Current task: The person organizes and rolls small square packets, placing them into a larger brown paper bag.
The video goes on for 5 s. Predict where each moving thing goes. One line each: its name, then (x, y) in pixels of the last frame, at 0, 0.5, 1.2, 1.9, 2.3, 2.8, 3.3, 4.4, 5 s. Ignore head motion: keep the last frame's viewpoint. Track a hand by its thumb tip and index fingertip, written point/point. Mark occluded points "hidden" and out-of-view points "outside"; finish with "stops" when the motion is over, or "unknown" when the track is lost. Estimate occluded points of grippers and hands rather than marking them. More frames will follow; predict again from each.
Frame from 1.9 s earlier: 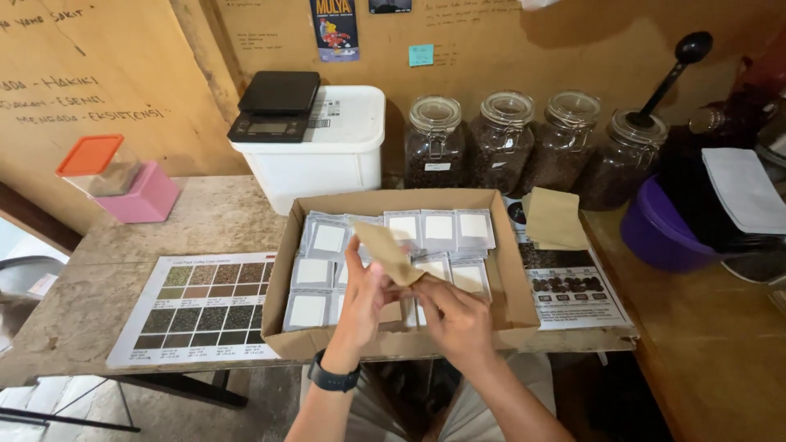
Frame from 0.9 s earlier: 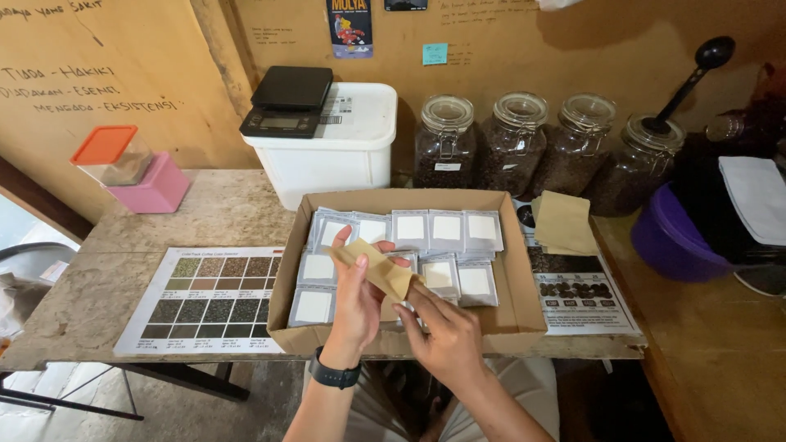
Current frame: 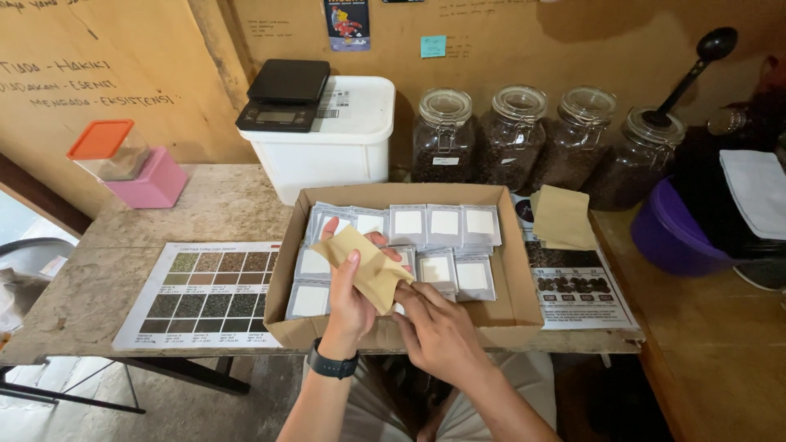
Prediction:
brown paper pouch: (364, 266) (363, 267) (367, 269) (374, 272) (378, 269) (385, 271) (384, 264) (382, 256) (383, 256)
left hand: (355, 252)/(341, 222) (353, 257)/(342, 223) (359, 261)/(351, 221) (354, 264)/(361, 227) (365, 265)/(360, 217) (378, 270)/(372, 214) (378, 256)/(366, 218) (340, 234)/(356, 225) (342, 235)/(358, 223)
right hand: (396, 314)/(393, 295) (394, 319)/(396, 295) (392, 322)/(395, 306) (385, 321)/(393, 303) (386, 319)/(396, 303) (388, 319)/(402, 306) (391, 323)/(392, 285) (477, 298)/(476, 283) (476, 294)/(471, 280)

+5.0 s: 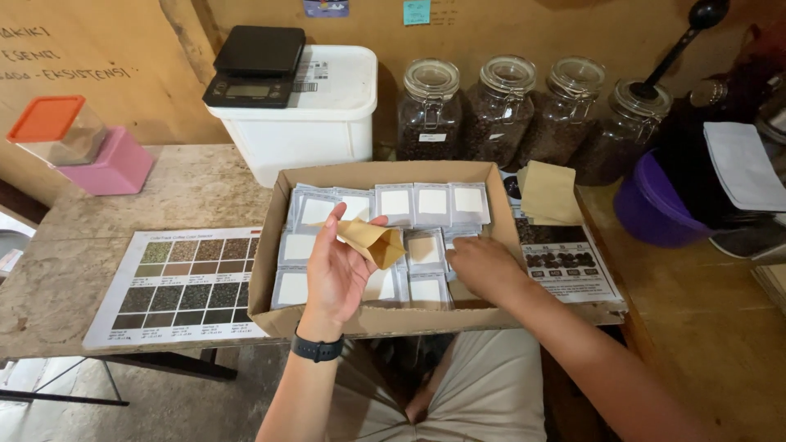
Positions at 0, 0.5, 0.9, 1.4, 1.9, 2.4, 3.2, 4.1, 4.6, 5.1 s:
brown paper pouch: (371, 242) (370, 244) (367, 241) (364, 238) (367, 236) (357, 234) (361, 237) (358, 239) (343, 241) (347, 249)
white square packet: (454, 254) (464, 249) (484, 221) (470, 230) (437, 251) (403, 253) (373, 251) (348, 259) (333, 268) hidden
left hand: (327, 221)/(343, 208) (325, 223)/(340, 210) (326, 221)/(339, 209) (322, 221)/(335, 210) (329, 219)/(334, 210) (327, 221)/(331, 211) (325, 220)/(339, 207) (329, 222)/(349, 206) (310, 228)/(332, 207) (330, 232)/(337, 210)
right hand: (464, 275)/(459, 261) (462, 258)/(466, 253) (512, 209)/(498, 203) (486, 235)/(484, 227) (431, 267)/(436, 256) (415, 262)/(414, 256) (396, 276)/(401, 252) (378, 274)/(377, 249) (371, 283)/(367, 263) (370, 284)/(368, 267)

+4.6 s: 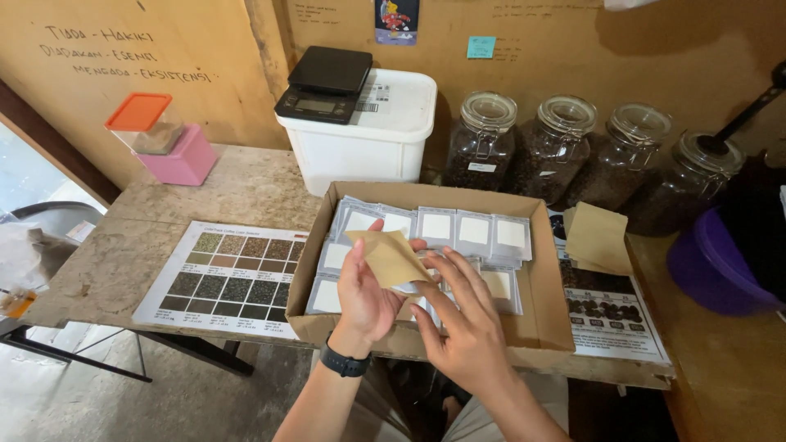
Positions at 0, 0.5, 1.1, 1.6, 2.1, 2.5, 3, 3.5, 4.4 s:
brown paper pouch: (389, 258) (391, 266) (432, 262) (480, 281) (492, 295) (478, 298) (477, 292) (476, 292) (480, 299)
left hand: (360, 240)/(383, 223) (378, 247)/(385, 227) (391, 246)/(417, 234) (453, 282)/(444, 283) (483, 319)/(478, 292) (479, 314)/(471, 305) (478, 309)/(467, 304) (478, 307)/(470, 301) (480, 298)/(473, 297)
right hand: (415, 304)/(413, 283) (410, 304)/(410, 287) (455, 300)/(450, 267) (501, 300)/(504, 276) (509, 303)/(530, 258) (498, 306)/(491, 295) (522, 284)/(515, 280) (517, 288)/(500, 276) (491, 300)/(481, 301)

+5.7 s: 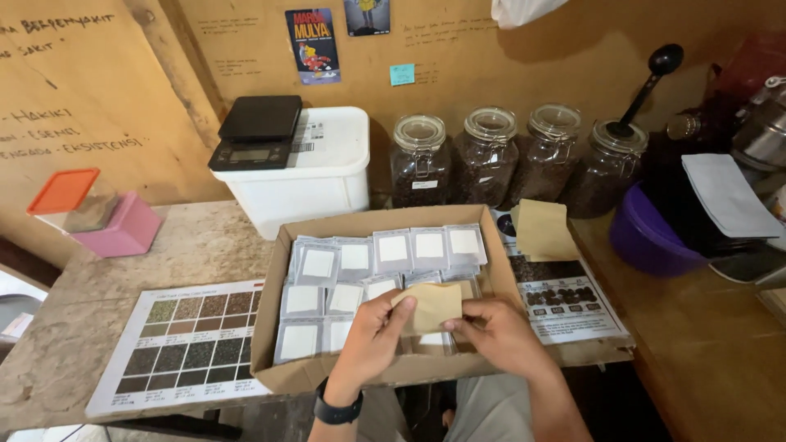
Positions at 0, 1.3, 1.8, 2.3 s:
left hand: (412, 298)/(407, 328) (437, 323)/(441, 319) (416, 305)/(436, 309) (439, 323)/(440, 304)
right hand: (443, 324)/(442, 327) (451, 320)/(439, 315) stops

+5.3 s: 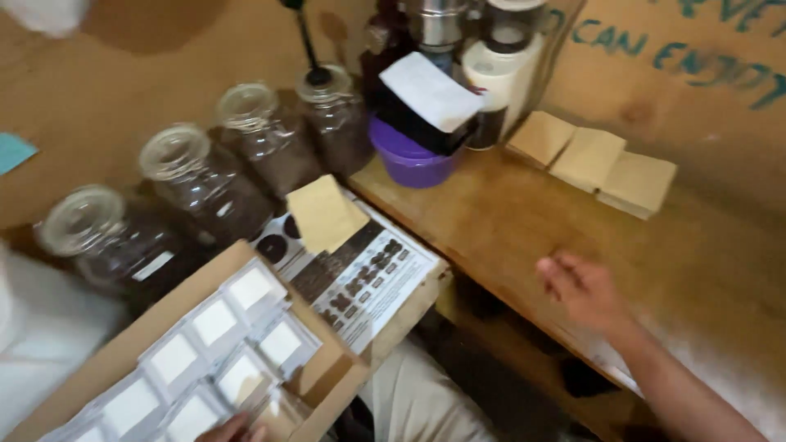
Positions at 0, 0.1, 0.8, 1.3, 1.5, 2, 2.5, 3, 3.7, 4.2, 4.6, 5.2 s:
brown paper pouch: (325, 212) (325, 212) (325, 212) (325, 212) (325, 212) (320, 221) (311, 229) (313, 230) (327, 223) (359, 199) stops
right hand: (544, 261)/(545, 282) (509, 280)/(516, 297) (326, 250)/(318, 227) (335, 245)/(325, 238) (346, 244)/(328, 241) (343, 246)/(320, 244) (329, 249)/(312, 247) (336, 242)/(318, 243) (352, 234)/(350, 216) (378, 213)/(382, 219) (378, 214)/(380, 217) (376, 213)/(378, 209)

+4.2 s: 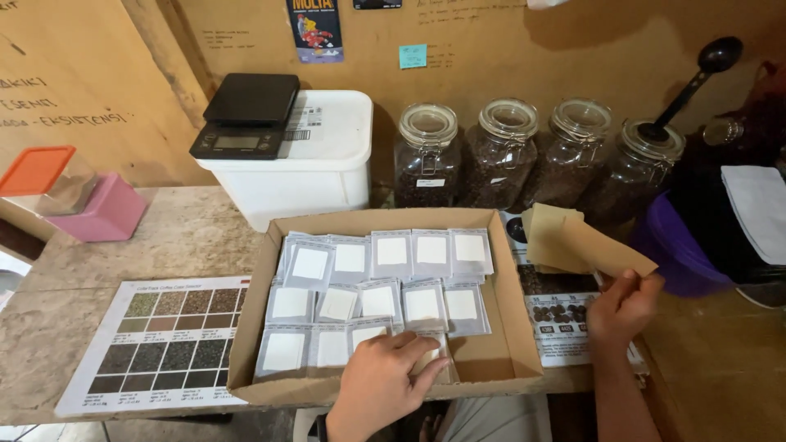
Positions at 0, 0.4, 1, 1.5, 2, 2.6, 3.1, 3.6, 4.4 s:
brown paper pouch: (604, 248) (603, 249) (603, 249) (604, 249) (602, 250) (607, 247) (613, 253) (541, 296) (454, 301)
left hand: (443, 360)/(434, 348) (444, 358)/(434, 347) (444, 359)/(434, 346) (444, 360)/(434, 348) (445, 362)/(434, 349) (444, 362)/(434, 349) (445, 366)/(435, 349) (436, 353)/(433, 319) (405, 328)/(403, 346)
right hand: (632, 273)/(628, 280) (629, 273)/(627, 277) (631, 272)/(630, 269) (632, 271)/(634, 268) (632, 273)/(631, 271) (633, 274)/(632, 280) (635, 275)/(639, 263) (573, 307)/(561, 298) (514, 312)/(502, 300)

